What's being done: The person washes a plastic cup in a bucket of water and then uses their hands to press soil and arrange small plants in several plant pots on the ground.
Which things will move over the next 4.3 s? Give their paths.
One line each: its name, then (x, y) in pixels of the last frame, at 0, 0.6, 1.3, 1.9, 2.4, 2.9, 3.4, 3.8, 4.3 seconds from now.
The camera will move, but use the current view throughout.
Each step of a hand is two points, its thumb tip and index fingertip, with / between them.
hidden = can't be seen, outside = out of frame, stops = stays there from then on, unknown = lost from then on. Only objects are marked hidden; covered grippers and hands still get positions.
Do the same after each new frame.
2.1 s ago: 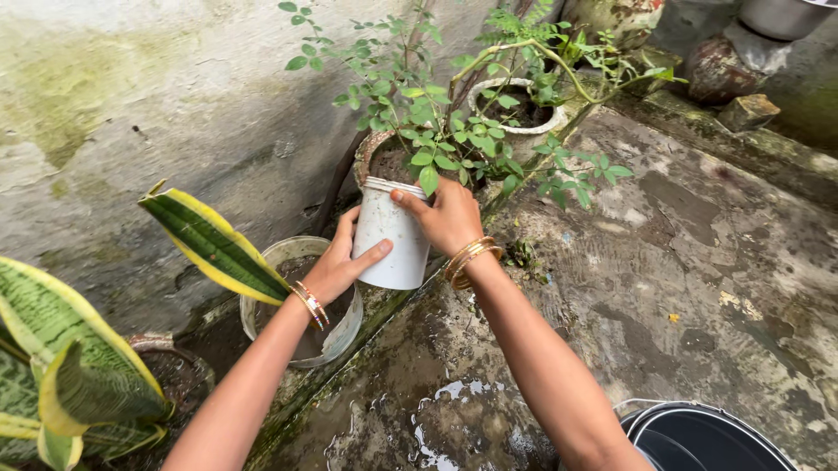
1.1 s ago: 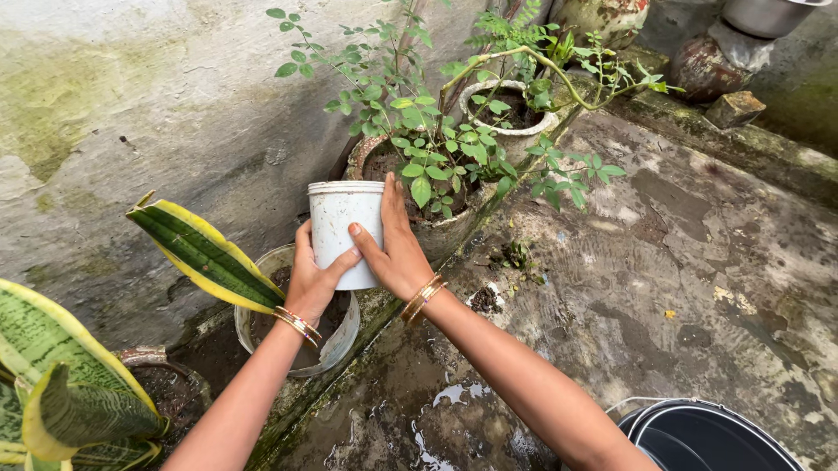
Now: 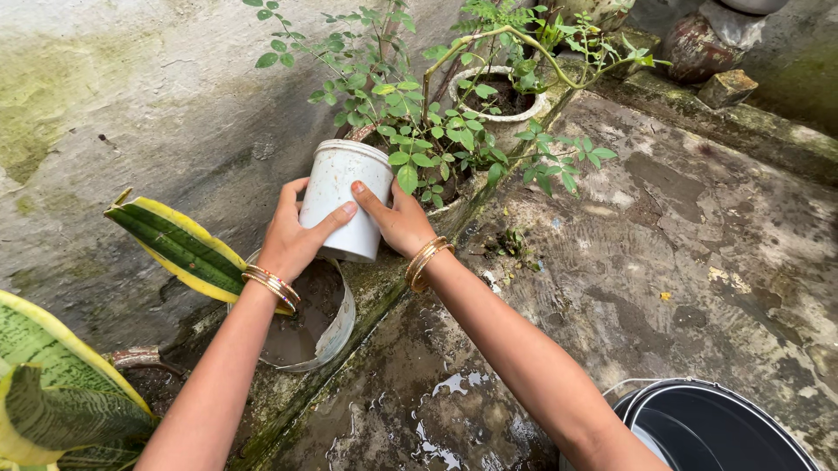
white plastic cup: (346, 200) (344, 204) (349, 206) (393, 264) (484, 281) (519, 304) (538, 321) (672, 362) hidden
left hand: (351, 212)/(309, 182) (345, 220)/(305, 185) (352, 222)/(311, 190) (408, 303)/(366, 238) (499, 331)/(449, 255) (537, 358)/(481, 268) (559, 395)/(498, 296) outside/(582, 311) unknown
right hand: (357, 189)/(376, 182) (350, 197)/(383, 176) (357, 199)/(392, 178) (392, 281)/(412, 219) (475, 316)/(509, 237) (506, 344)/(552, 259) (537, 384)/(590, 278) outside/(736, 282) unknown

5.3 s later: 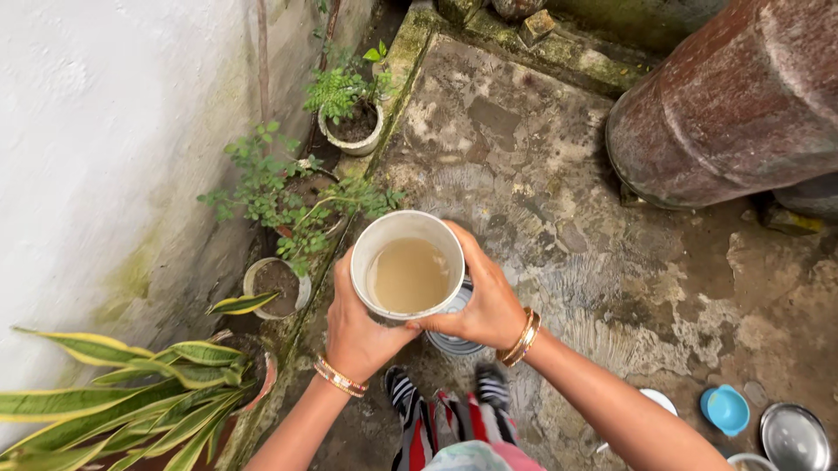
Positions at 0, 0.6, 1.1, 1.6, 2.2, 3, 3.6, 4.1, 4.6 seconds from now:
white plastic cup: (409, 267) (462, 163) (496, 26) outside outside outside (430, 35) (455, 68) (456, 75)
left hand: (424, 315)/(361, 242) (479, 211)/(408, 156) (506, 82)/(444, 22) outside outside (450, 9)/(400, 16) (450, 48)/(410, 49) (475, 78)/(436, 82) (478, 84)/(436, 86)
right hand: (411, 329)/(438, 222) (479, 203)/(483, 109) (519, 62)/outside outside outside outside (455, 46)/(410, 12) (481, 74)/(436, 47) (482, 80)/(439, 56)

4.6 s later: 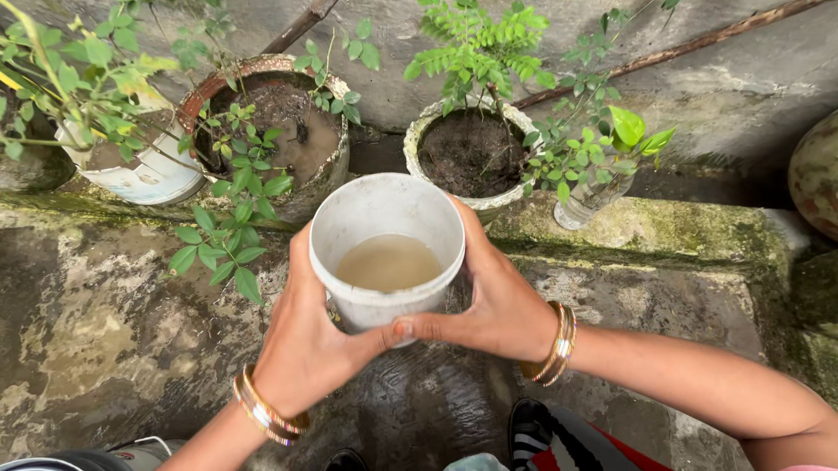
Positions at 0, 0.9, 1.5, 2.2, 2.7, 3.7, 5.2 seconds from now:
white plastic cup: (388, 254) (410, 279) (402, 286) (408, 286) (432, 281) (435, 295) (435, 295)
left hand: (411, 328)/(334, 215) (423, 320)/(376, 247) (411, 320)/(371, 267) (409, 321)/(380, 268) (424, 313)/(405, 258) (415, 279)/(404, 281) (423, 205)/(430, 202)
right hand: (403, 337)/(428, 187) (418, 319)/(428, 239) (409, 321)/(417, 255) (420, 320)/(427, 256) (441, 319)/(456, 254) (446, 289)/(452, 288) (449, 234)/(441, 217)

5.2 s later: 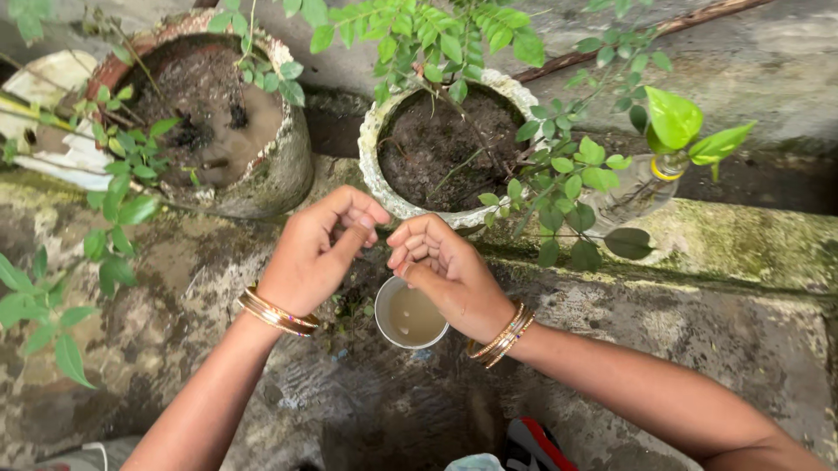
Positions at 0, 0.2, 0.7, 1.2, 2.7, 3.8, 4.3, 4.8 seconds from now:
left hand: (368, 226)/(379, 221) (358, 232)/(376, 218) (383, 204)/(401, 201) (394, 186)/(407, 176) (388, 172)/(395, 160) (384, 172)/(377, 158) (383, 176)/(367, 162) (379, 172)/(368, 144)
right hand: (401, 266)/(393, 242) (391, 269)/(387, 248) (411, 266)/(394, 220) (437, 230)/(442, 189) (419, 195)/(429, 196) (421, 169)/(425, 170) (413, 180)/(406, 162) (407, 176)/(399, 148)

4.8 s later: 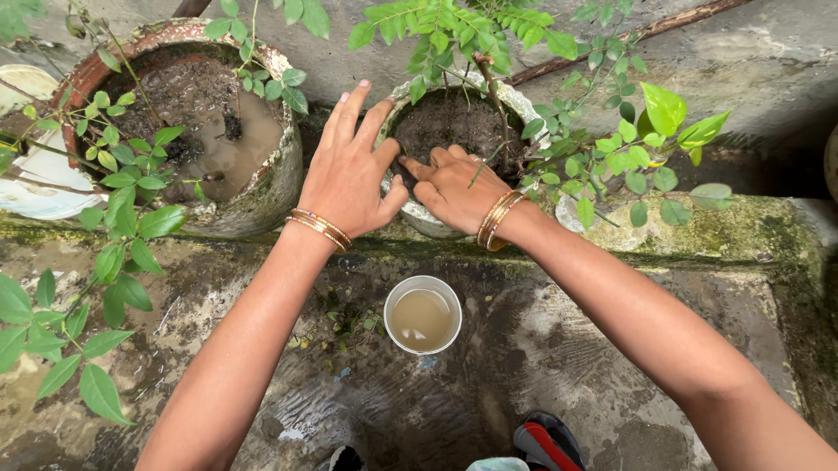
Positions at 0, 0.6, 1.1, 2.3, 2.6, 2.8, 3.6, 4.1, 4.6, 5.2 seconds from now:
left hand: (399, 183)/(385, 156) (395, 182)/(384, 139) (401, 182)/(385, 132) (395, 180)/(383, 132) (394, 180)/(379, 130) (393, 180)/(373, 129) (395, 183)/(369, 139) stops
right hand: (421, 186)/(406, 161) (415, 183)/(404, 152) (411, 183)/(396, 136) (408, 166)/(414, 140) (399, 144)/(434, 98) (391, 121)/(413, 90) (395, 117)/(416, 76) (400, 120)/(422, 85) (404, 130)/(410, 98) (405, 138)/(405, 99)

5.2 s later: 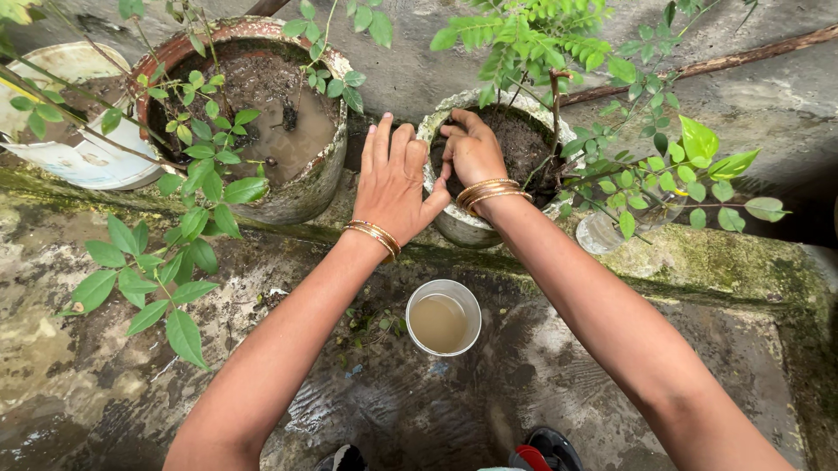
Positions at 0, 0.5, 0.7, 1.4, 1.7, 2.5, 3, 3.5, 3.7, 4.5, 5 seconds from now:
left hand: (440, 185)/(420, 146) (441, 185)/(420, 145) (440, 186)/(419, 147) (436, 181)/(424, 150) (430, 179)/(427, 159) (418, 181)/(415, 173) (454, 178)/(449, 173) (446, 179)/(443, 169) (450, 189)/(438, 179) (461, 184)/(451, 186) (460, 184)/(447, 185)
right hand: (451, 146)/(452, 111) (450, 151)/(447, 119) (450, 150)/(445, 120) (473, 206)/(459, 165) (459, 215)/(448, 159) (449, 232)/(430, 180) (488, 227)/(481, 195) (483, 217)/(480, 198) (483, 217)/(481, 200) (476, 207)/(474, 196) (470, 203)/(482, 207)

